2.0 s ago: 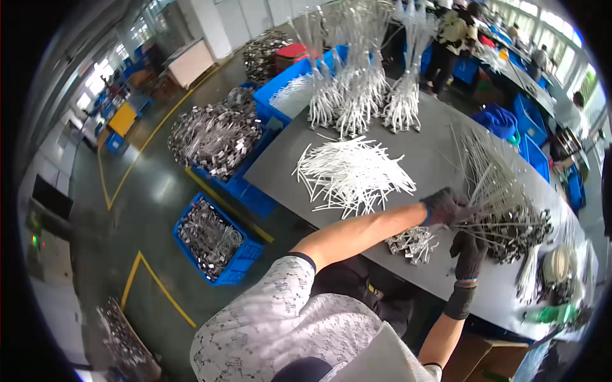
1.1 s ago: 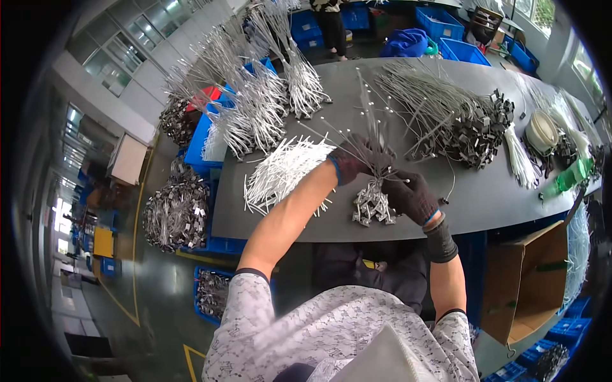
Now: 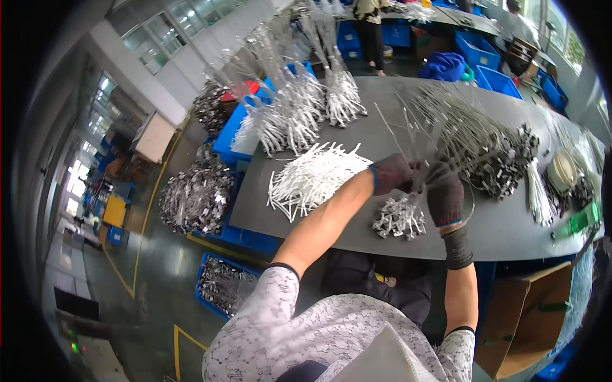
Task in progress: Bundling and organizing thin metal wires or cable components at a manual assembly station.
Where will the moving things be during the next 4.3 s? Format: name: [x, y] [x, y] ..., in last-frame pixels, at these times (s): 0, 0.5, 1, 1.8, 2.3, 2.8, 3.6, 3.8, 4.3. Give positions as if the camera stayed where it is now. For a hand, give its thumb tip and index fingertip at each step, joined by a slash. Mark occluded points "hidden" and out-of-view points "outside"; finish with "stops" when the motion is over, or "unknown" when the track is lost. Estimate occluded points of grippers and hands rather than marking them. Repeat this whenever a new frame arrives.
bundle of white-sleeved wires: [413, 191] [411, 191] [411, 191] [411, 195] [361, 171] [295, 189] [309, 122] [319, 90] [333, 89]
left hand: [421, 174]/[423, 175] [423, 180]/[423, 180] [418, 179]/[415, 175] [417, 194]/[411, 181] [339, 115]/[363, 135] [184, 125]/[194, 147] [302, 68]/[314, 81] [314, 53]/[320, 61] [330, 84]/[322, 84]
right hand: [431, 176]/[431, 167] [422, 191]/[422, 193] [423, 202]/[419, 196] [422, 191]/[423, 189] [453, 252]/[454, 248] [450, 270]/[447, 267] [418, 214]/[421, 206] stops

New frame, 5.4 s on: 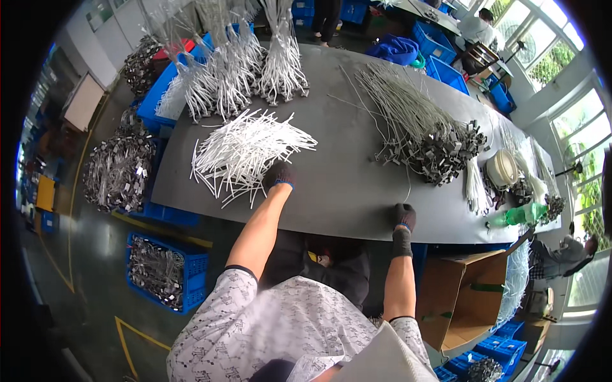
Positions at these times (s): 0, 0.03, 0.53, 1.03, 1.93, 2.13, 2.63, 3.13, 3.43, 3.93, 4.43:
thin wire with metal clip: [407, 174] [406, 174] [402, 238] [370, 198] [372, 148] [366, 138] [345, 129] stops
thin wire with metal clip: hidden hidden hidden hidden hidden hidden [377, 124] [398, 178] [386, 222] [375, 194] [368, 209]
white sleeve tube: hidden hidden [296, 174] [342, 144] [370, 201] [363, 189] [346, 166] stops
white sleeve tube: hidden hidden hidden hidden hidden hidden hidden [295, 162] [302, 175] [352, 144] [362, 131]
left hand: [288, 169]/[283, 168] [287, 167]/[282, 166] [303, 183]/[304, 186] [361, 157]/[362, 159] [367, 227]/[367, 228] [359, 211]/[359, 214] [307, 172]/[300, 176] [295, 177]/[294, 177] [302, 182]/[304, 185] [365, 162]/[366, 165] [362, 154]/[362, 154]
right hand: [400, 202]/[408, 202] [395, 203]/[403, 203] [379, 303]/[383, 300] [376, 272]/[377, 273] [372, 219]/[376, 214] [367, 205]/[366, 202] [369, 162]/[376, 159] [381, 229]/[378, 229] [383, 293]/[386, 294] [372, 271]/[374, 272] [371, 284]/[371, 285]

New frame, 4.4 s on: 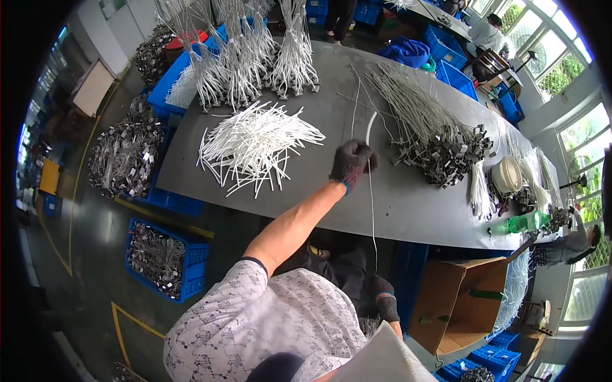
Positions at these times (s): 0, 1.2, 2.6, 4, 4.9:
thin wire with metal clip: [372, 205] [381, 148] [355, 132] stops
thin wire with metal clip: hidden hidden [400, 227] [377, 160] [372, 130]
white sleeve tube: [370, 128] [369, 190] [363, 169] stops
white sleeve tube: hidden hidden [308, 162] [375, 194] [363, 161]
left hand: [369, 149]/[369, 150] [369, 206]/[362, 207] [305, 169]/[306, 171] [377, 188]/[376, 194] [356, 177]/[351, 182]
right hand: [370, 283]/[370, 283] [382, 203]/[379, 202] [368, 298]/[370, 295] [375, 246]/[373, 241] [401, 162]/[406, 160]

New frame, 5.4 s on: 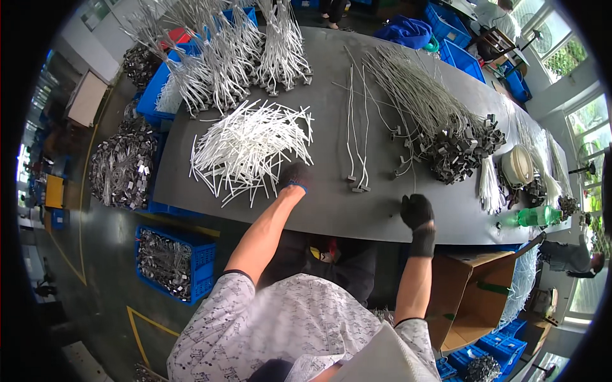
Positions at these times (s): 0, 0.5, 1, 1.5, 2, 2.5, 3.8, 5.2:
thin wire with metal clip: [412, 162] [399, 253] [378, 207] [381, 171] [372, 139] [365, 136] stops
thin wire with metal clip: hidden hidden hidden hidden hidden [414, 163] [405, 223] [389, 238]
white sleeve tube: hidden [325, 170] [334, 133] [382, 185] [370, 178] [365, 174] stops
white sleeve tube: hidden hidden hidden hidden hidden hidden [385, 209] [383, 159]
left hand: [309, 170]/[301, 168] [329, 185]/[330, 182] [354, 145]/[357, 150] [387, 191]/[383, 197] [375, 192]/[371, 201] [308, 151]/[299, 148] [390, 228]/[389, 230] [392, 175]/[392, 180]
right hand: [406, 199]/[411, 205] [388, 309]/[389, 309] [384, 283]/[385, 285] [381, 255]/[384, 249] [390, 192]/[390, 191] [414, 196]/[405, 197] [398, 242]/[400, 240] [368, 308]/[368, 311]

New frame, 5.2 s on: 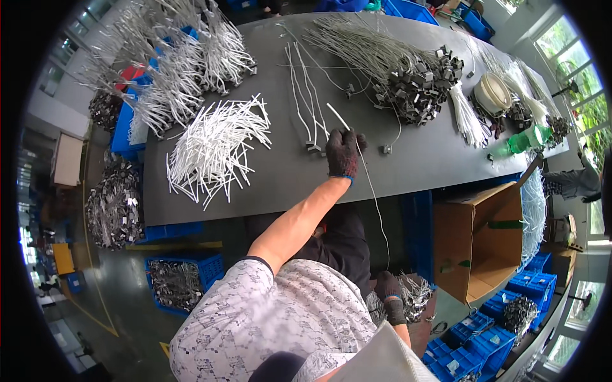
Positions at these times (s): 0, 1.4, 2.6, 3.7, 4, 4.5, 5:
thin wire with metal clip: [374, 196] [314, 115] hidden hidden hidden [317, 113] [317, 113]
white sleeve tube: [338, 117] [322, 146] hidden hidden hidden [330, 149] [330, 149]
left hand: [352, 130]/[353, 134] [328, 149]/[327, 154] [432, 185]/[449, 169] [443, 182]/[447, 173] [443, 183]/[447, 173] [442, 187]/[447, 172] [431, 208]/[430, 203]
right hand: [378, 275]/[380, 279] [364, 175]/[368, 167] [373, 228]/[374, 228] [369, 218]/[370, 219] [367, 221]/[368, 222] [376, 244]/[377, 243] [420, 244]/[420, 244]

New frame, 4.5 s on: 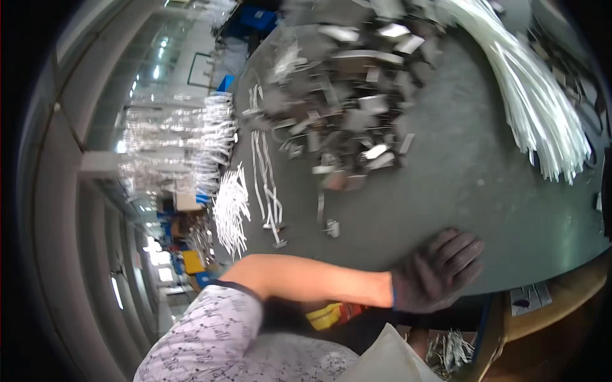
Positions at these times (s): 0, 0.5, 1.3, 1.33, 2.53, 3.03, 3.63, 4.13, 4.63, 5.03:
thin wire with metal clip: hidden hidden [264, 271] [264, 265] [375, 256] [304, 240] [297, 271] [265, 206] [263, 182] [270, 172]
white sleeve tube: hidden hidden hidden hidden hidden [244, 209] [224, 203] [303, 276] [291, 227] [290, 221]
left hand: [458, 290]/[474, 262] [413, 326]/[424, 312] [212, 241]/[215, 243] [213, 233]/[216, 235] [271, 209]/[274, 211] [235, 224]/[241, 225] [221, 227]/[225, 226] [287, 305]/[295, 301] [277, 251]/[287, 253] [262, 208]/[257, 210]
right hand: [441, 290]/[445, 288] [387, 359]/[389, 359] [298, 326]/[299, 322] [301, 330]/[301, 326] [376, 342]/[381, 342] [335, 330]/[336, 327] [366, 346]/[373, 348] [297, 318]/[312, 304] [278, 250]/[292, 240] [275, 162]/[273, 151]

